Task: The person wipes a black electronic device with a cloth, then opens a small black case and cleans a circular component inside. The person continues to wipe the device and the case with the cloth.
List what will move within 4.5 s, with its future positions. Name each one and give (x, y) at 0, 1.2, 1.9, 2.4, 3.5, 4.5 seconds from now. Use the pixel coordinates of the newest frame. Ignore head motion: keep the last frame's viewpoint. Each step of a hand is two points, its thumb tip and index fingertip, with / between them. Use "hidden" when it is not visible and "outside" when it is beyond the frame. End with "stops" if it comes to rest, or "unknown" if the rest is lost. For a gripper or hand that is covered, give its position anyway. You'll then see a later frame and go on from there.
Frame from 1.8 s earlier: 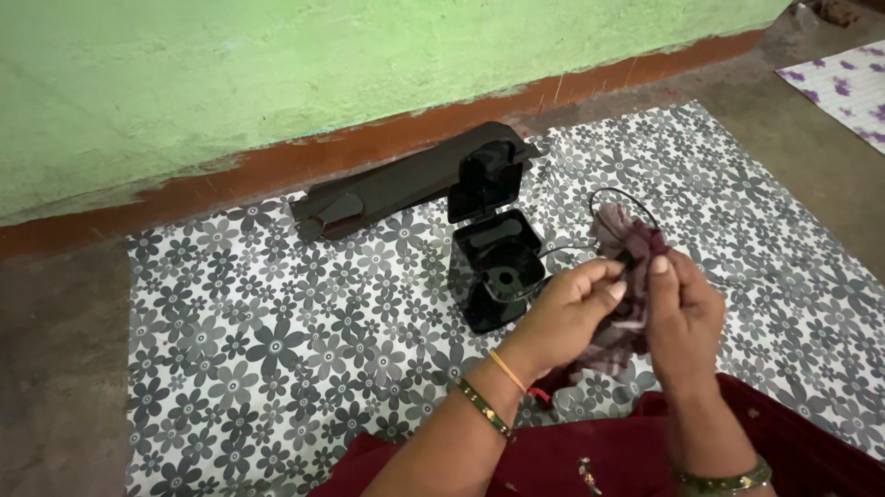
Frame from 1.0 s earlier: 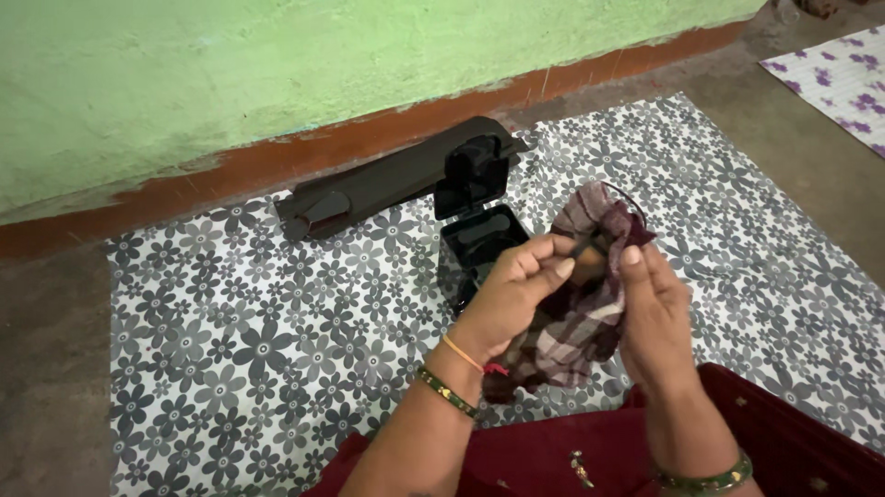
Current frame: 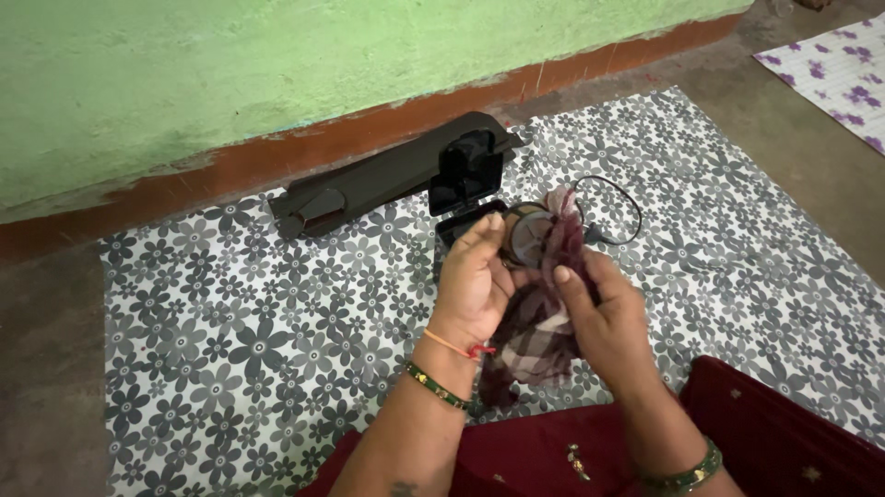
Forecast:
maroon checked cloth: (543, 311) (560, 294) (545, 296) (578, 348) (530, 346) (518, 336)
round black-framed mesh filter basket: (528, 236) (533, 231) (531, 256) (560, 275) (539, 250) (528, 258)
left hand: (498, 219)/(519, 222) (506, 219)/(527, 229) (546, 255)/(560, 251) (546, 254)/(557, 268) (518, 220)/(544, 232) (503, 213)/(537, 254)
right hand: (563, 273)/(557, 261) (582, 263)/(579, 230) (564, 268)/(562, 238) (601, 262)/(579, 251) (537, 303)/(530, 272) (530, 334)/(523, 265)

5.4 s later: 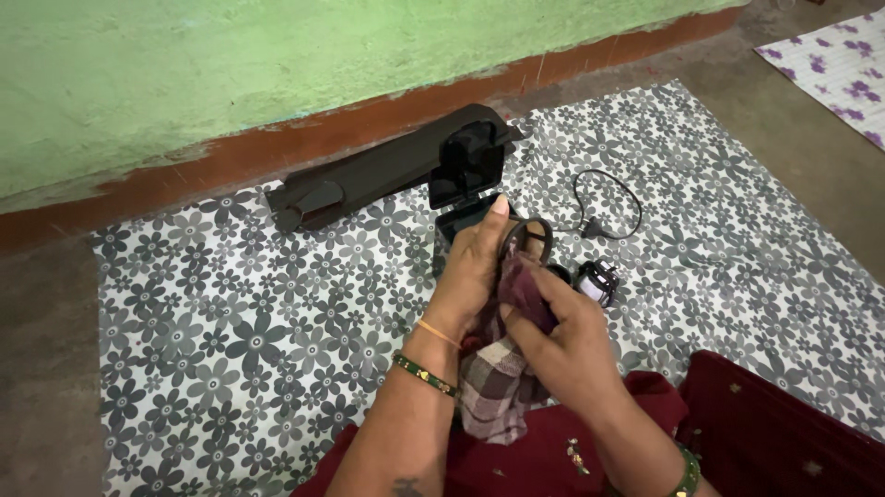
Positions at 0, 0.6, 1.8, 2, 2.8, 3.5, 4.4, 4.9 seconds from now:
maroon checked cloth: (503, 348) (512, 330) (541, 306) (534, 313) (561, 328) (570, 348) (528, 335) (533, 346)
round black-framed mesh filter basket: (526, 248) (524, 247) (532, 231) (534, 233) (561, 245) (567, 253) (525, 262) (521, 258)
left hand: (497, 201)/(530, 246) (494, 200)/(519, 250) (507, 215)/(523, 238) (515, 219)/(529, 238) (562, 257)/(551, 272) (531, 235)/(544, 246) (523, 216)/(548, 217) (516, 216)/(547, 225)
right hand: (510, 314)/(510, 268) (541, 308)/(522, 267) (565, 265)/(575, 217) (560, 268)/(559, 215) (588, 250)/(586, 213) (613, 243)/(588, 254) (554, 299)/(541, 266) (544, 297)/(539, 267)

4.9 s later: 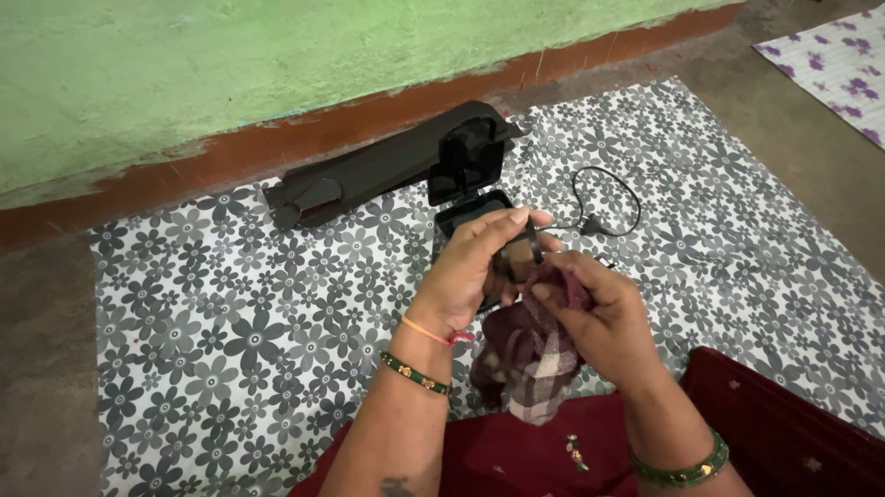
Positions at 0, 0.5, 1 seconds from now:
left hand: (515, 212)/(546, 221) (545, 224)/(546, 219) (534, 215)/(542, 235)

